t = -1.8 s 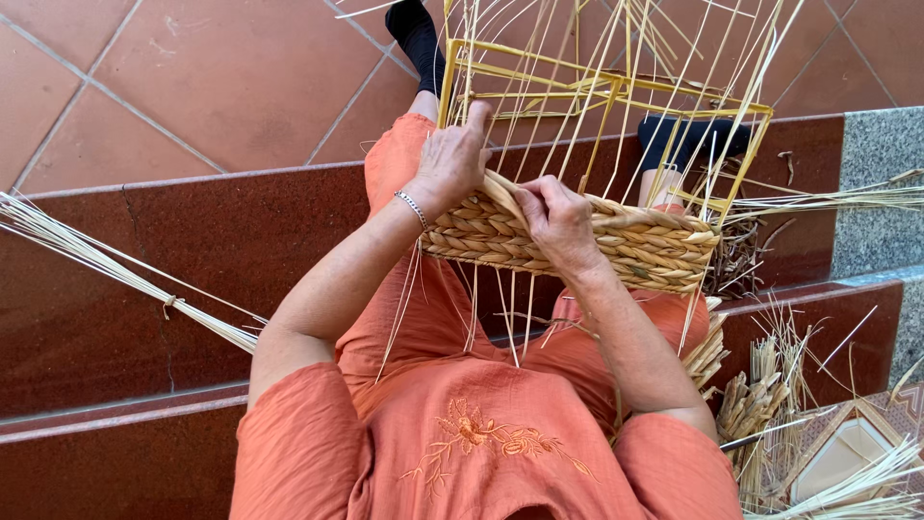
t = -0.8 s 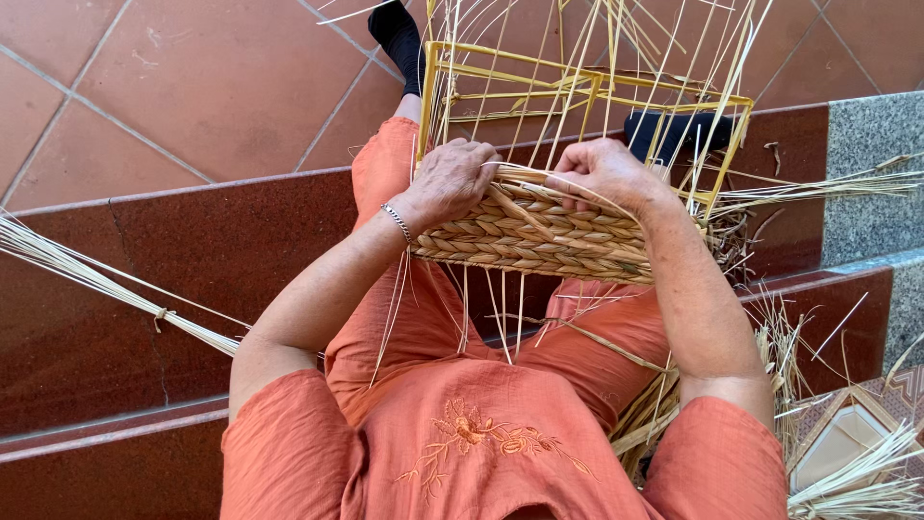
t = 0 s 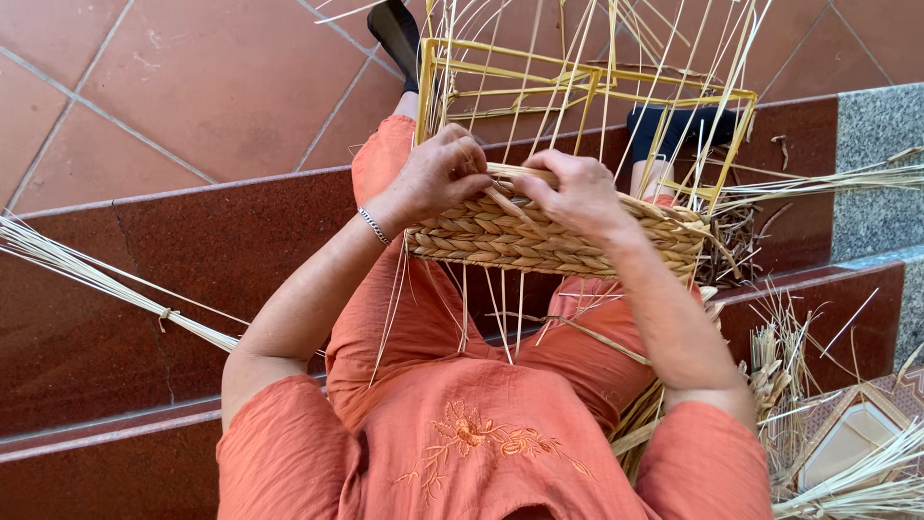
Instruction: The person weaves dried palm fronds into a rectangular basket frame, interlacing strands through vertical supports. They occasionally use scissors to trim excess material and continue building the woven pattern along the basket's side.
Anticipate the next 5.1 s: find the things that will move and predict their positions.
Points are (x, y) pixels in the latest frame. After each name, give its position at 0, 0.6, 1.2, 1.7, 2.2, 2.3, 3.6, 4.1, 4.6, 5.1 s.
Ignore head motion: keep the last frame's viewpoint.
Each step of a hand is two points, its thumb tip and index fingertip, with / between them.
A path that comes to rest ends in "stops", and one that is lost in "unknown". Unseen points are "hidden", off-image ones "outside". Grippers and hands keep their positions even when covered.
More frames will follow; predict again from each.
partly woven basket on yellow frame: (569, 195) (571, 198) (567, 198) (571, 192) (556, 182) (553, 175) (581, 182) (577, 184) (567, 184) (569, 186)
dried palm weaving strand: (513, 173) (508, 186) (530, 157) (516, 170) (521, 213) (523, 222) (543, 226) (507, 196) (517, 204) (532, 161)
left hand: (481, 181)/(475, 167) (481, 153)/(479, 114) (499, 200)/(491, 184) (491, 180)/(491, 175) (478, 142)/(480, 138) (475, 145)/(481, 131) (491, 168)/(490, 166) (487, 182)/(492, 175) (487, 156)/(502, 140) (507, 192)/(513, 174)
right hand: (520, 185)/(533, 178) (508, 200)/(530, 181) (545, 149)/(557, 150) (521, 171)/(544, 171) (595, 198)/(610, 197) (674, 224)/(679, 229) (574, 178)/(581, 181) (508, 174)/(521, 169) (521, 233)/(545, 216) (561, 147)/(566, 144)

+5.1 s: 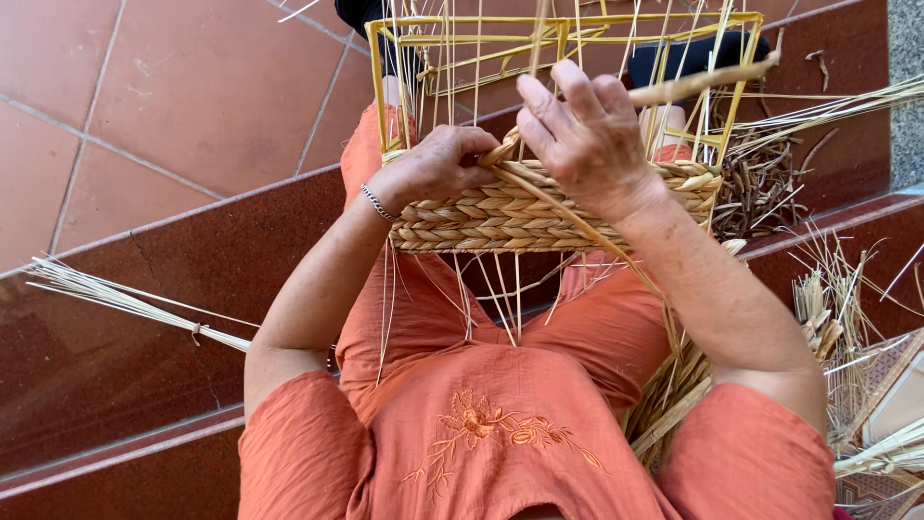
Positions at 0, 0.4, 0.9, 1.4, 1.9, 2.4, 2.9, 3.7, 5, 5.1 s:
dried palm weaving strand: (513, 144) (538, 146) (512, 166) (527, 167) (537, 137) (558, 149) (542, 148) (617, 127) (577, 121) (564, 134)
left hand: (495, 180)/(500, 159) (499, 147)/(498, 137) (484, 135)/(477, 128) (490, 133)/(495, 134) (518, 182)/(507, 163) (520, 157)/(535, 130) (500, 168)/(504, 159) (535, 141)/(536, 120) (554, 118)/(529, 119) (546, 120)/(525, 125)
right hand: (536, 126)/(540, 122) (561, 154)/(571, 152) (523, 168)/(537, 164) (541, 179)/(549, 168) (553, 117)/(572, 114) (576, 144)/(580, 162) (533, 146)/(563, 142) (560, 132)/(558, 136) (607, 138)/(598, 166) (605, 150)/(604, 179)

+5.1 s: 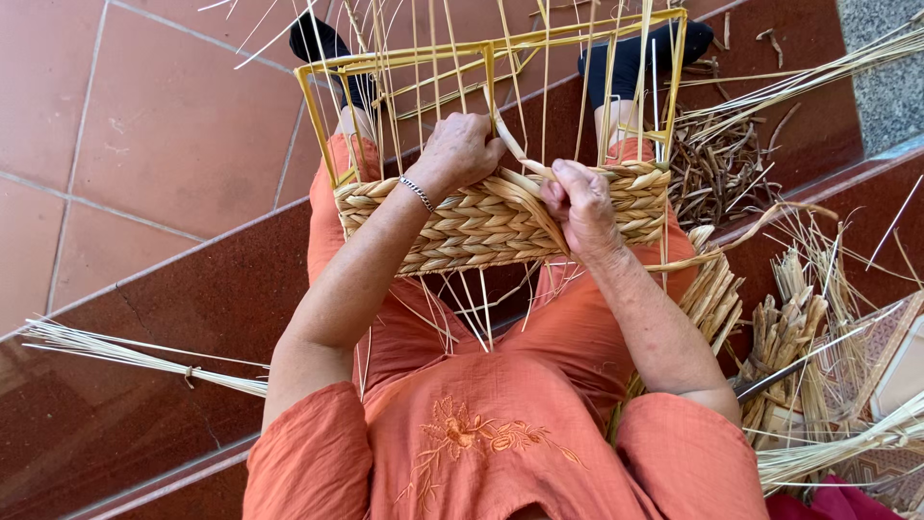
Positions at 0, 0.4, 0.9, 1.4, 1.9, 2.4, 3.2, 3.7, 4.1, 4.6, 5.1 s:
partly woven basket on yellow frame: (500, 173) (491, 174) (489, 175) (485, 180) (482, 185) (482, 179) (485, 178) (480, 177) (482, 181) (480, 179) (469, 181)
dried palm weaving strand: (520, 152) (569, 182) (552, 193) (595, 143) (595, 142) (553, 161) (531, 187) (546, 185) (553, 163) (571, 160) (546, 189)
left hand: (502, 140)/(483, 146) (493, 142)/(472, 129) (505, 155)/(509, 152) (523, 190)/(512, 176) (526, 189)/(509, 175) (513, 179)/(519, 155) (506, 168)/(495, 164) (500, 160)/(510, 145) (513, 196)/(533, 169) (534, 165)/(527, 157) (521, 150)/(517, 147)
right hand: (559, 164)/(562, 191) (626, 159)/(610, 159) (568, 203)/(580, 192) (525, 146)/(545, 133) (527, 156)/(520, 138) (576, 158)/(579, 161) (533, 176)/(564, 174) (569, 211)/(583, 198) (577, 143)/(571, 126) (565, 175)/(578, 155) (556, 175)/(583, 179)

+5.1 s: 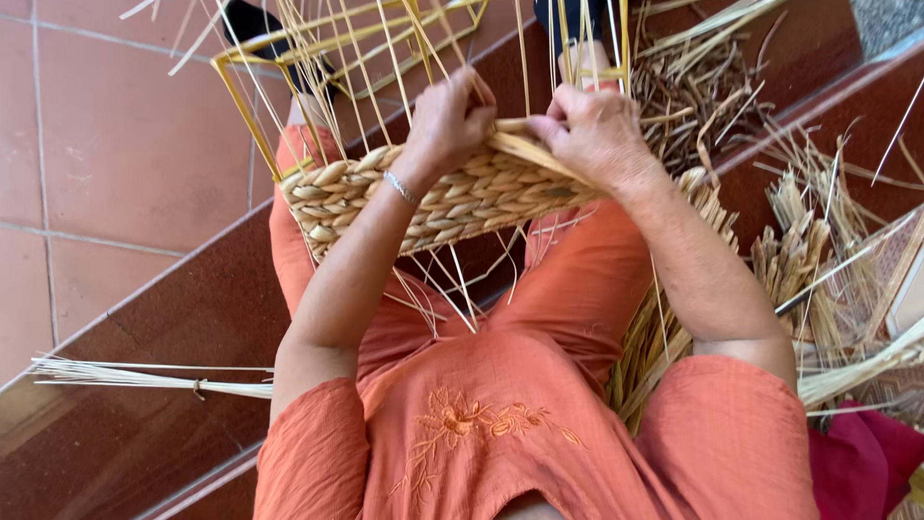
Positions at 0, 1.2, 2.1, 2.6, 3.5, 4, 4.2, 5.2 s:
partly woven basket on yellow frame: (437, 149) (453, 148) (466, 131) (480, 125) (460, 116) (445, 135) (442, 125) (438, 126)
dried palm weaving strand: (520, 144) (571, 175) (570, 166) (576, 164) (572, 165) (516, 141) (499, 129) (536, 148)
long dried palm strand: hidden hidden hidden hidden (707, 360) (532, 117) (628, 148) (572, 162)
left hand: (487, 107)/(483, 104) (489, 112)/(489, 107) (489, 109)/(489, 105) (495, 103)/(494, 97) (488, 101)/(486, 96) (478, 123)/(474, 117) (484, 138)/(478, 134) (484, 104)/(490, 80)
right hand: (528, 128)/(557, 128) (500, 195)/(503, 194) (577, 263)/(582, 256) outside (748, 224)/(744, 221) (532, 108)/(541, 106) (500, 117)/(516, 112) (565, 187)/(581, 160)

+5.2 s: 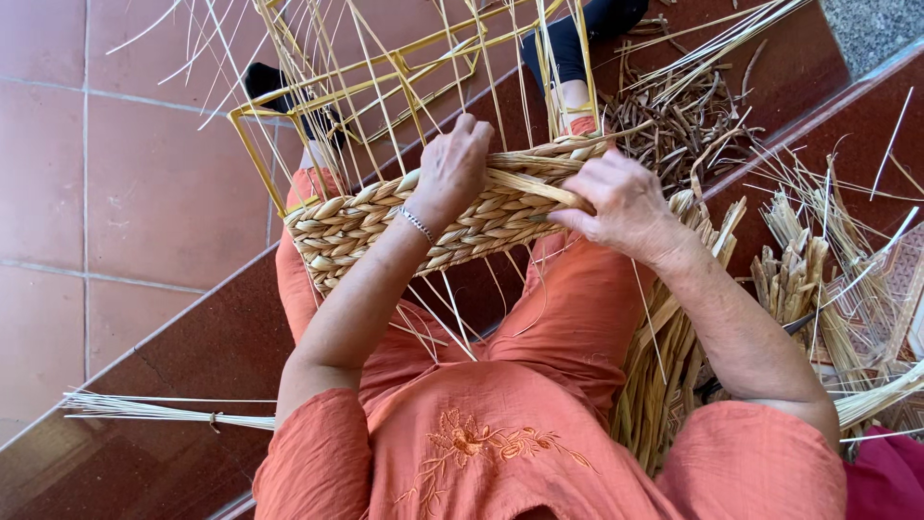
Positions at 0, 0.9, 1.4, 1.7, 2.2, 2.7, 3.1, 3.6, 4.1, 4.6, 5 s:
partly woven basket on yellow frame: (433, 170) (427, 175) (423, 174) (420, 178) stops
dried palm weaving strand: (527, 185) (515, 160) (562, 189) (565, 204) (571, 198) (539, 197) (542, 196) (543, 175) (540, 136) (527, 144) (532, 160)
long dried palm strand: (563, 196) (515, 137) (540, 119) (605, 122) (581, 137) (655, 134) (665, 174) (630, 127) (578, 157) (556, 174) (552, 163)
left hand: (477, 147)/(481, 126) (498, 165)/(501, 152) (504, 158)/(504, 159) (533, 162)/(494, 173) (503, 159)/(491, 155) (499, 178)/(489, 171) (500, 140)/(483, 126) (494, 143)/(509, 137) (536, 177)/(511, 172) (505, 169)/(508, 158) (511, 128)/(499, 121)
right hand: (555, 221)/(569, 195) (519, 115)/(520, 109) (550, 119)/(576, 107) (619, 123)/(638, 127) (581, 154)/(577, 135) (514, 153)/(541, 148) (529, 168)/(554, 165) (571, 190)/(574, 179) (564, 125)/(579, 123) (532, 140)/(561, 123) (552, 159)/(577, 161)

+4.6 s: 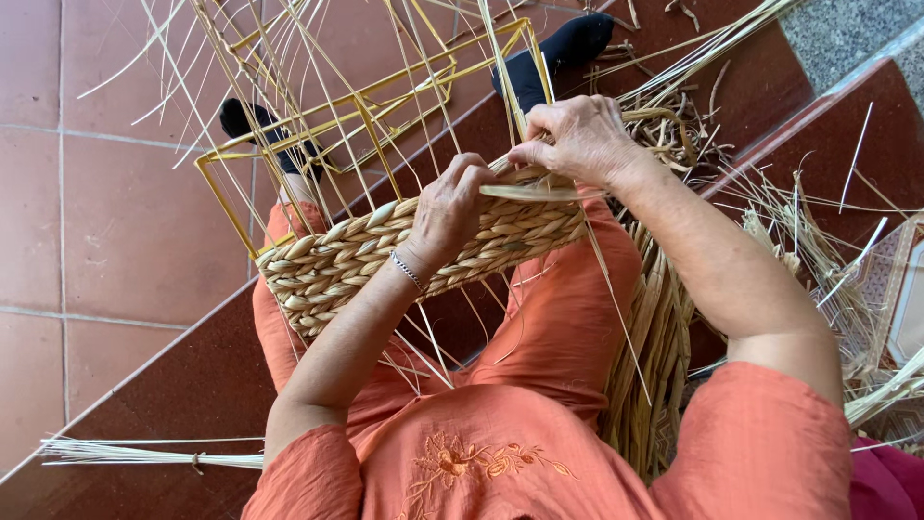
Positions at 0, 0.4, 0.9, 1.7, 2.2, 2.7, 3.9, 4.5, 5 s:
dried palm weaving strand: (505, 165) (511, 179) (537, 174) (567, 187) (522, 174) (538, 176) (545, 150) (543, 166) (565, 156)
long dried palm strand: (534, 192) (530, 183) (551, 177) (561, 140) (644, 142) (561, 165) (588, 177) (581, 198) (627, 194)
left hand: (485, 188)/(488, 179) (490, 150)/(479, 144) (490, 149)/(494, 147) (526, 164)/(504, 167) (506, 168)/(494, 161) (497, 153)/(481, 114) (537, 177)/(522, 172) (524, 181)/(520, 178) (504, 137)/(510, 132)
right hand: (511, 162)/(536, 144) (530, 178)/(554, 179) (557, 192)/(571, 177) (568, 139)/(583, 129) (529, 164)/(553, 154) (559, 193)/(577, 172) (556, 135)/(566, 137) (544, 158)/(560, 152) (653, 166)/(640, 184)

